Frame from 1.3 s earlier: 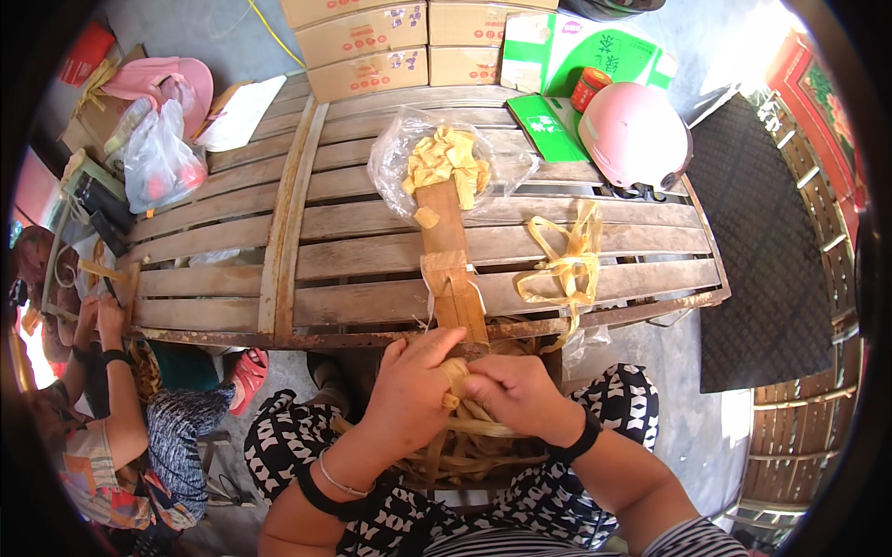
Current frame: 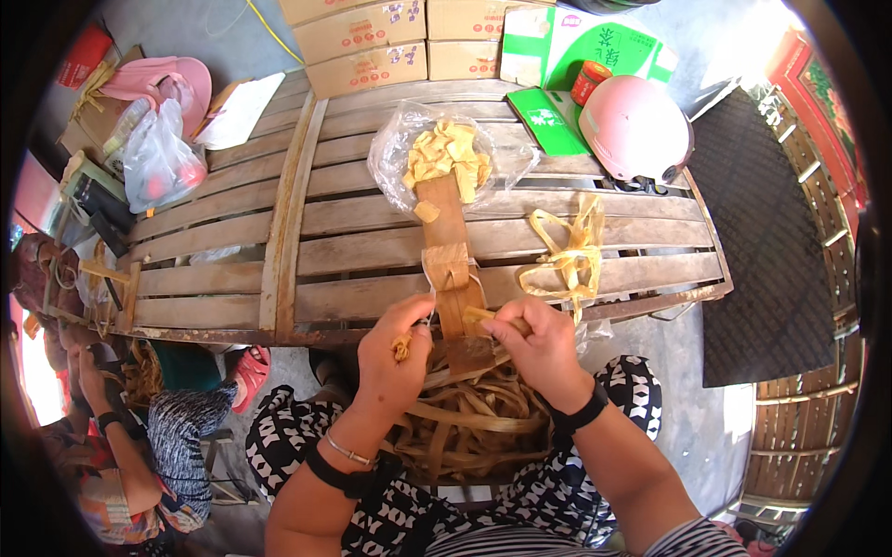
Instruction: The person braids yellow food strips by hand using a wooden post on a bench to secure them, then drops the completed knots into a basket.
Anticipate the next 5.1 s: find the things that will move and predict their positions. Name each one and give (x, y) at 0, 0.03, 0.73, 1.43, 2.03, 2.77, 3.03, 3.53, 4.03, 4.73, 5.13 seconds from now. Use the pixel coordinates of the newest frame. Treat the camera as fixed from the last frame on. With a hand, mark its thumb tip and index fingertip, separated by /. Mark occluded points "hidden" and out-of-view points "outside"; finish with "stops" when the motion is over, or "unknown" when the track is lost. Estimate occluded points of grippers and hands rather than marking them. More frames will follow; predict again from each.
long yellow tofu skin strip: (481, 317) (474, 325) (470, 400) (457, 380) (460, 335) (500, 435) (476, 388) (454, 377) (453, 361) (473, 313) (473, 444)
bunch of yellow tofu skin knots: (401, 347) (405, 355) (449, 426) (375, 375) (398, 336) (468, 440) (451, 423) (417, 389) (384, 352) (403, 325) (417, 361)
left hand: (431, 323)/(434, 312) (436, 331)/(440, 320) (479, 403)/(482, 381) (443, 369)/(448, 363) (439, 333)/(436, 331) (508, 449)/(516, 449) (484, 397)/(489, 376) (456, 380)/(463, 359) (436, 357)/(438, 339) (430, 319)/(423, 320) (474, 388)/(479, 382)
right hand: (493, 325)/(508, 323) (486, 337)/(501, 333) (464, 398)/(458, 410) (477, 369)/(478, 410) (482, 335)/(491, 342) (478, 392)/(479, 388) (468, 376)/(469, 396) (470, 383)/(471, 375) (485, 372)/(476, 410) (485, 318)/(498, 316) (469, 397)/(464, 390)

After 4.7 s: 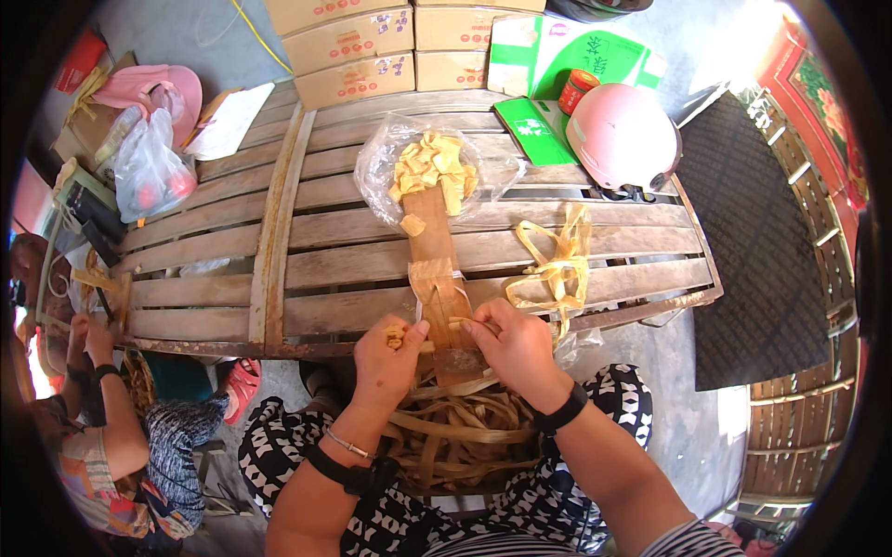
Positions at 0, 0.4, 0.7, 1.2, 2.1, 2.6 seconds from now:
long yellow tofu skin strip: (464, 323) (465, 453) (455, 401) (447, 371) (434, 379) (463, 326)
bunch of yellow tofu skin knots: (394, 336) (409, 371) (425, 409) (433, 395) (401, 369) (405, 335)
left hand: (422, 330)/(415, 330) (466, 397)/(471, 392) (486, 434)/(500, 410) (458, 376)/(456, 362) (443, 375)/(444, 366) (429, 333)/(423, 329)
right hand: (476, 328)/(489, 326) (460, 406)/(455, 400) (478, 372)/(474, 385) (472, 377)/(460, 372) (472, 372)/(469, 402) (475, 331)/(484, 327)

